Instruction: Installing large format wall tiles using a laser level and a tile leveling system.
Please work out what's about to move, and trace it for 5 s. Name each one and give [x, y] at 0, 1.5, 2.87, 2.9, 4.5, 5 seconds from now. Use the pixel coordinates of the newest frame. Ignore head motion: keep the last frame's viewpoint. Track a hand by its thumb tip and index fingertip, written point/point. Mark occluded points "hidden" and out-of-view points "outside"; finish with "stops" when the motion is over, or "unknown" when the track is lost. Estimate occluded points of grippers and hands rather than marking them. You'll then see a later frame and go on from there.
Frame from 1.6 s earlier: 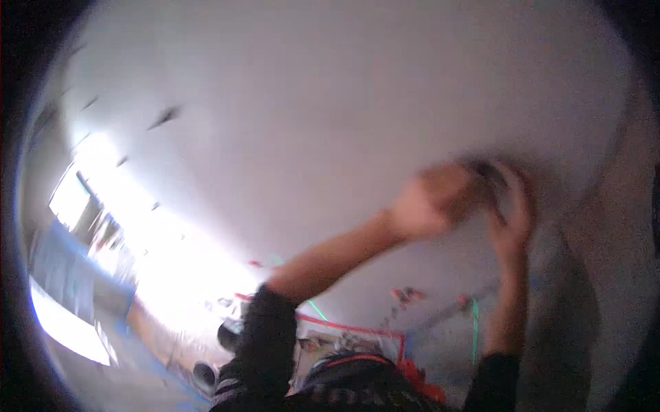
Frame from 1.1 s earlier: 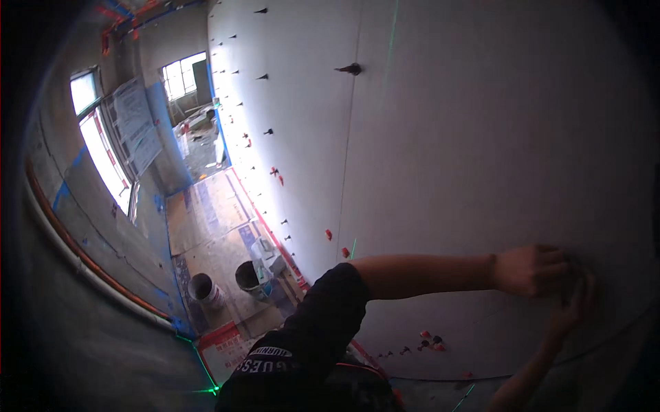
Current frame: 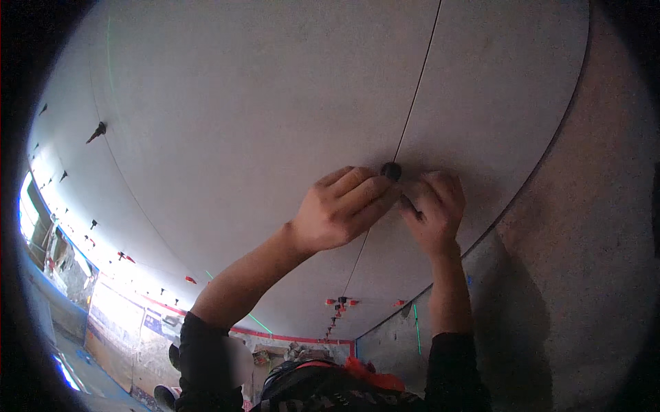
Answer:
black and red screw tile leveler: [392, 174] [364, 169] [373, 176] [374, 175] hidden hidden
black and red screw tile leveler: [98, 131] [98, 131] [98, 131] [98, 131] [112, 125] [115, 107]
left hand: [373, 206]/[392, 190] [369, 210]/[382, 195] [375, 199]/[387, 189] [375, 200]/[386, 190] [111, 123]/[122, 128] [107, 118]/[115, 123]
right hand: [397, 191]/[406, 179] [388, 186]/[401, 181] [403, 188]/[400, 172] [401, 189]/[400, 173] [113, 121]/[113, 113] [126, 102]/[124, 96]

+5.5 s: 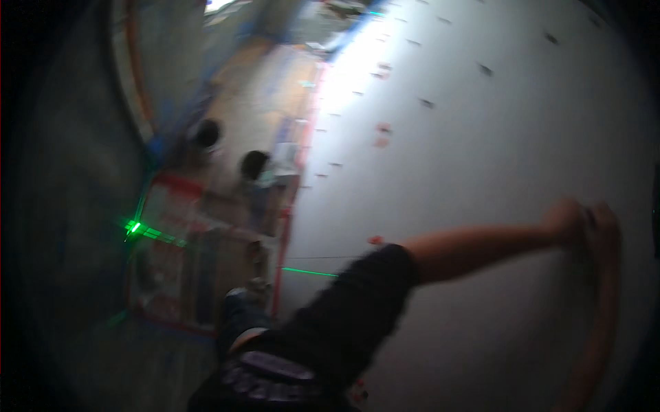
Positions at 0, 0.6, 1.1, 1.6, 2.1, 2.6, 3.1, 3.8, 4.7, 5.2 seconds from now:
left hand: [582, 227]/[575, 223] [583, 220]/[568, 218] [580, 219]/[571, 211] [585, 202]/[587, 197] [606, 372]/[596, 379] unknown
right hand: [592, 215]/[596, 210] [585, 219]/[587, 221] [585, 219]/[585, 217] [599, 238]/[609, 218] [597, 394]/[598, 392] unknown

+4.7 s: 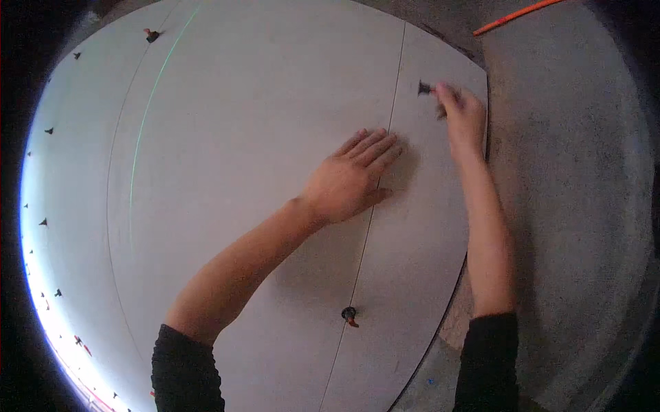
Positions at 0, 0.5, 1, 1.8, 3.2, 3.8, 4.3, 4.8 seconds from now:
black and red screw tile leveler: [427, 89] [418, 41] [419, 44] [404, 45] hidden hidden hidden hidden
left hand: [388, 185]/[395, 137] [401, 180]/[400, 130] [399, 188]/[403, 143] [394, 67]/[388, 51] [403, 39]/[402, 33] [418, 43]/[413, 41] [409, 39]/[399, 33] [409, 37]/[404, 32]
right hand: [440, 86]/[438, 94] [424, 34]/[428, 37] [430, 34]/[433, 39] [413, 33]/[419, 44] [413, 51]/[414, 46] [427, 53]/[428, 42] [416, 44]/[419, 42] [405, 47]/[409, 37]

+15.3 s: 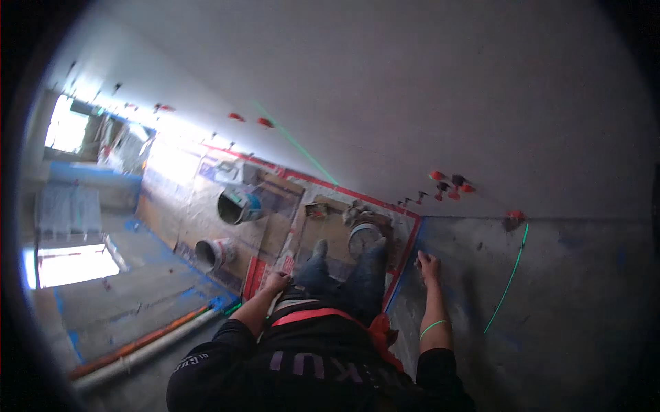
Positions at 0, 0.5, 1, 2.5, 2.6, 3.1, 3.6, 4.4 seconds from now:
left hand: [290, 275]/[288, 276] [319, 235]/[320, 233] [282, 230]/[285, 229] [302, 274]/[302, 273] [297, 275]/[297, 273] [285, 275]/[286, 277] [286, 290]/[286, 290] [225, 277]/[227, 277]
right hand: [419, 253]/[418, 258] [385, 291]/[386, 296] [351, 305]/[353, 309] [364, 278]/[364, 279] [367, 276]/[367, 276] [356, 278]/[355, 278] [350, 263]/[350, 263] [259, 269]/[266, 258]

